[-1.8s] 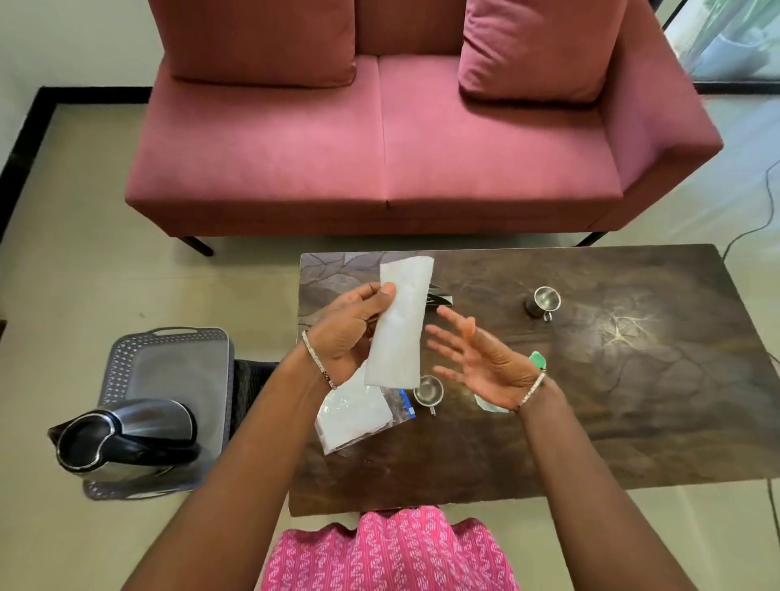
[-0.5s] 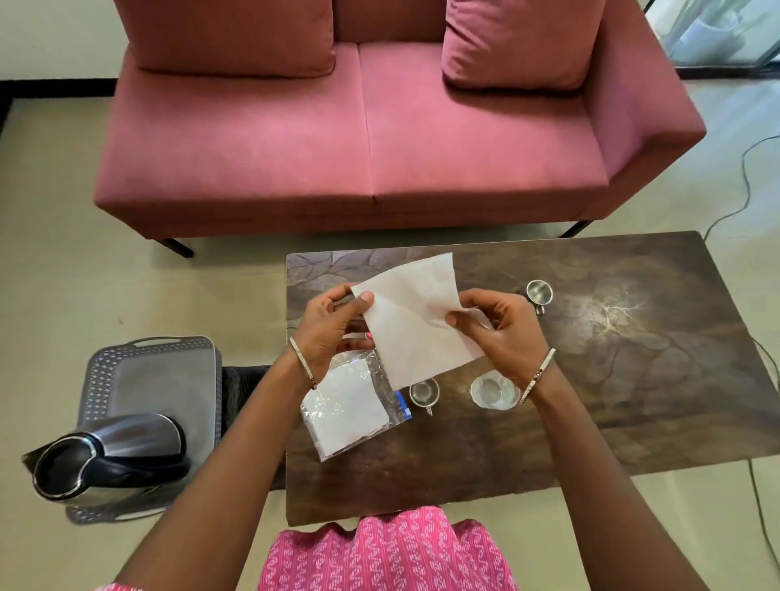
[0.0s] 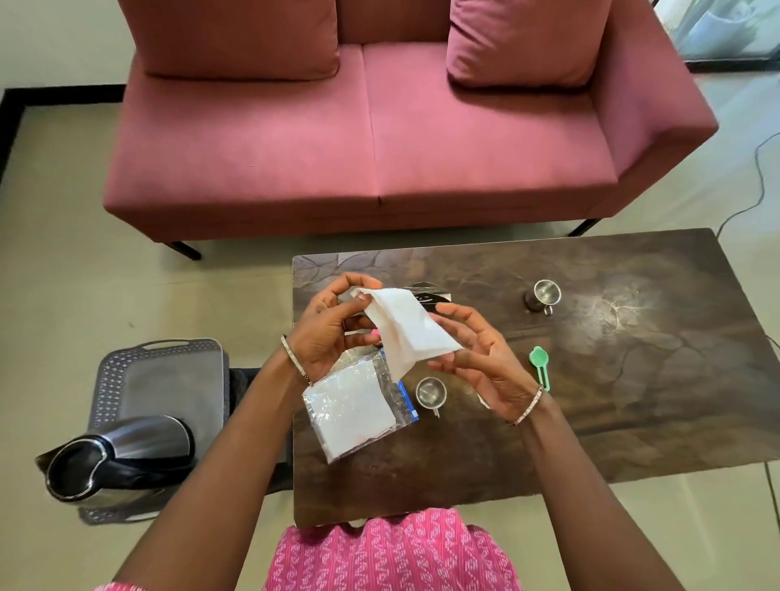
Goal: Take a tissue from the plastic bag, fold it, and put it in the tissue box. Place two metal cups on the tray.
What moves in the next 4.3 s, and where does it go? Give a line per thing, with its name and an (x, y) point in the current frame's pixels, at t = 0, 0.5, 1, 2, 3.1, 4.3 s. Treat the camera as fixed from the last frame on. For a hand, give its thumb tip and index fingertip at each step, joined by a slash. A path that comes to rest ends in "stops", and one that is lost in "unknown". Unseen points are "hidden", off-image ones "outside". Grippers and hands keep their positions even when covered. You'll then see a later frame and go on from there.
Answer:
white paper tissue: (408, 329) (423, 327) (436, 315) (416, 278) (419, 293) (420, 290)
left hand: (373, 297)/(377, 286) (376, 307)/(394, 295) (399, 300)/(404, 292) (394, 291)/(391, 285) (394, 302)/(389, 293) (439, 419)/(431, 421)
right hand: (440, 357)/(434, 312) (456, 325)/(449, 317) (471, 299)/(467, 287) (443, 288)/(446, 283) (449, 299)/(451, 287) (529, 389)/(526, 382)

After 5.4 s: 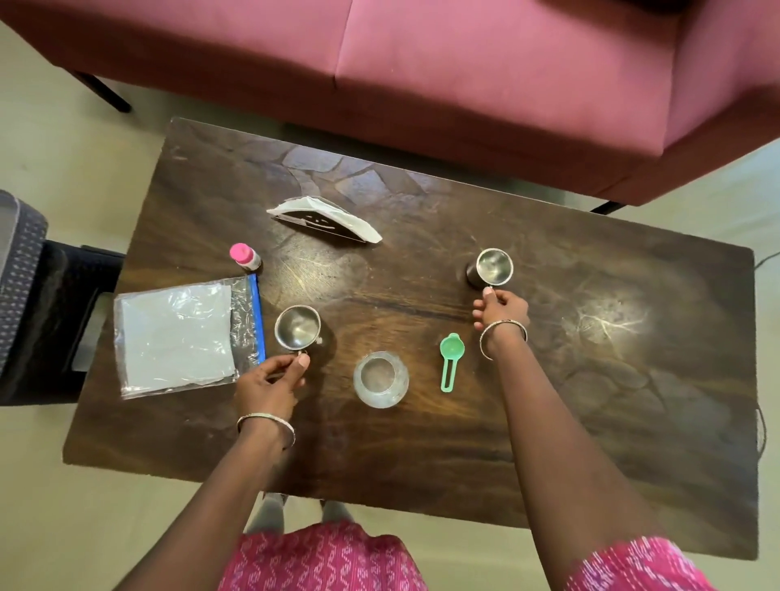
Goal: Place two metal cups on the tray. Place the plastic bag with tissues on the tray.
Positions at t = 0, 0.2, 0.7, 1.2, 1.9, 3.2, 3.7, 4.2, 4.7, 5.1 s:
small metal cup: (297, 328) (300, 317) (259, 306) outside outside outside stops
small metal cup: (491, 268) (492, 267) (414, 274) (119, 271) outside outside stops
plastic zip bag with tissues: (188, 336) (188, 336) (188, 336) (188, 336) (188, 336) (188, 336) (188, 336) (188, 336) (187, 331) (120, 329)
left hand: (306, 355)/(300, 358) (307, 346)/(301, 347) (264, 344)/(258, 348) outside outside outside outside (83, 339)/(97, 331) (176, 389)/(186, 354) (126, 381)/(124, 354)
right hand: (488, 289)/(482, 293) (488, 290)/(476, 294) (414, 307)/(399, 316) (132, 310)/(114, 325) outside outside outside (242, 356)/(260, 356) (232, 364)/(235, 369) (127, 358)/(159, 358)

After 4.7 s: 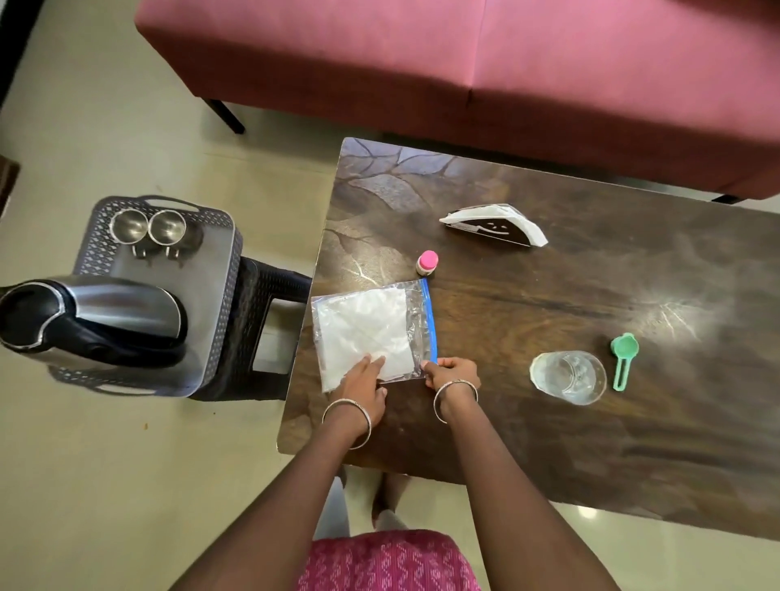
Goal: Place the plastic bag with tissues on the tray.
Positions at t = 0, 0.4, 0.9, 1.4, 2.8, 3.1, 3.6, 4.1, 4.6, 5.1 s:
plastic zip bag with tissues: (372, 334) (384, 331) (439, 379) (440, 514) (345, 343) (286, 322) (150, 245) (143, 256) (150, 246) (146, 246)
left hand: (382, 386)/(380, 355) (414, 377)/(414, 353) (408, 363)/(401, 361) (329, 427)/(354, 449) (160, 316)/(111, 270) (136, 309)/(113, 241) (24, 208)/(31, 205) (62, 219)/(70, 224) (76, 215)/(81, 214) (63, 216)/(62, 208)
right hand: (420, 364)/(426, 368) (416, 356)/(436, 357) (427, 385)/(422, 325) (339, 462)/(370, 428) (451, 261)/(411, 231) (332, 285)/(324, 212) (159, 216)/(168, 215) (143, 231)/(152, 237) (159, 212)/(164, 218) (155, 222)/(166, 212)

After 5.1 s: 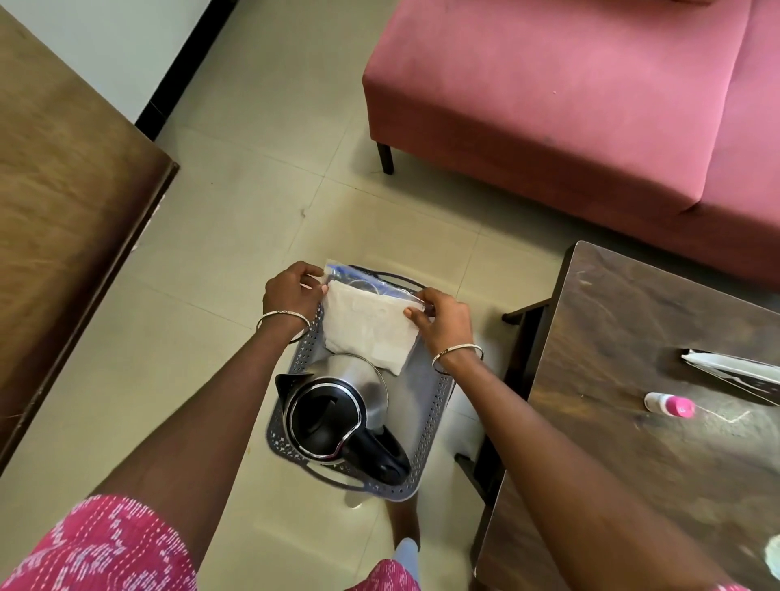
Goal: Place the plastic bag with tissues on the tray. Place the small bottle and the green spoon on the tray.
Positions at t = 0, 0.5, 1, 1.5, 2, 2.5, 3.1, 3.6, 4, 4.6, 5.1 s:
small bottle with pink cap: (670, 406) (670, 406) (670, 406) (670, 406) (670, 406) (666, 404) (709, 432) (627, 512) (422, 466) (417, 412) (414, 382)
green plastic spoon: outside outside outside outside outside outside outside (708, 501) (487, 420) (438, 338) (431, 329)
left hand: (322, 288)/(319, 278) (351, 304)/(360, 296) (653, 470)/(671, 473) outside (755, 486)/(740, 462) (697, 428)/(676, 389) (756, 454)/(738, 435) (698, 562)/(667, 520) (451, 495)/(428, 471) (412, 389)/(407, 379) (409, 386)/(405, 377)
right hand: (408, 312)/(414, 300) (489, 339)/(485, 333) (768, 543)/(757, 530) outside outside outside outside (777, 584)/(750, 555) (507, 470)/(505, 456) (444, 365)/(447, 358) (448, 353)/(435, 346)

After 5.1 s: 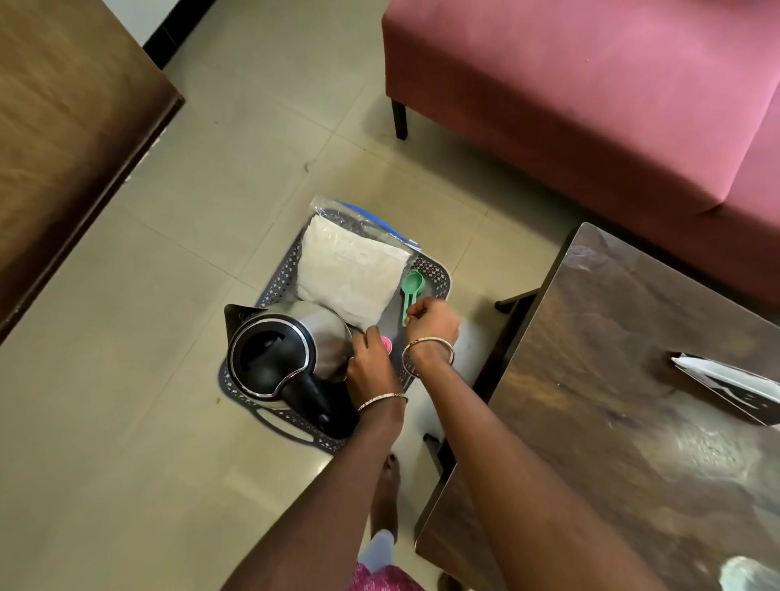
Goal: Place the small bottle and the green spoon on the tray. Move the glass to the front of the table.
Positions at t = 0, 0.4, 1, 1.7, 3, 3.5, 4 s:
clear drinking glass: (750, 575) (750, 575) (750, 575) (750, 575) outside outside outside
left hand: (376, 345)/(375, 336) (378, 356)/(377, 344) (598, 512)/(579, 505) outside outside outside outside
right hand: (423, 317)/(411, 310) (431, 341)/(415, 332) (687, 544)/(679, 529) outside outside outside outside

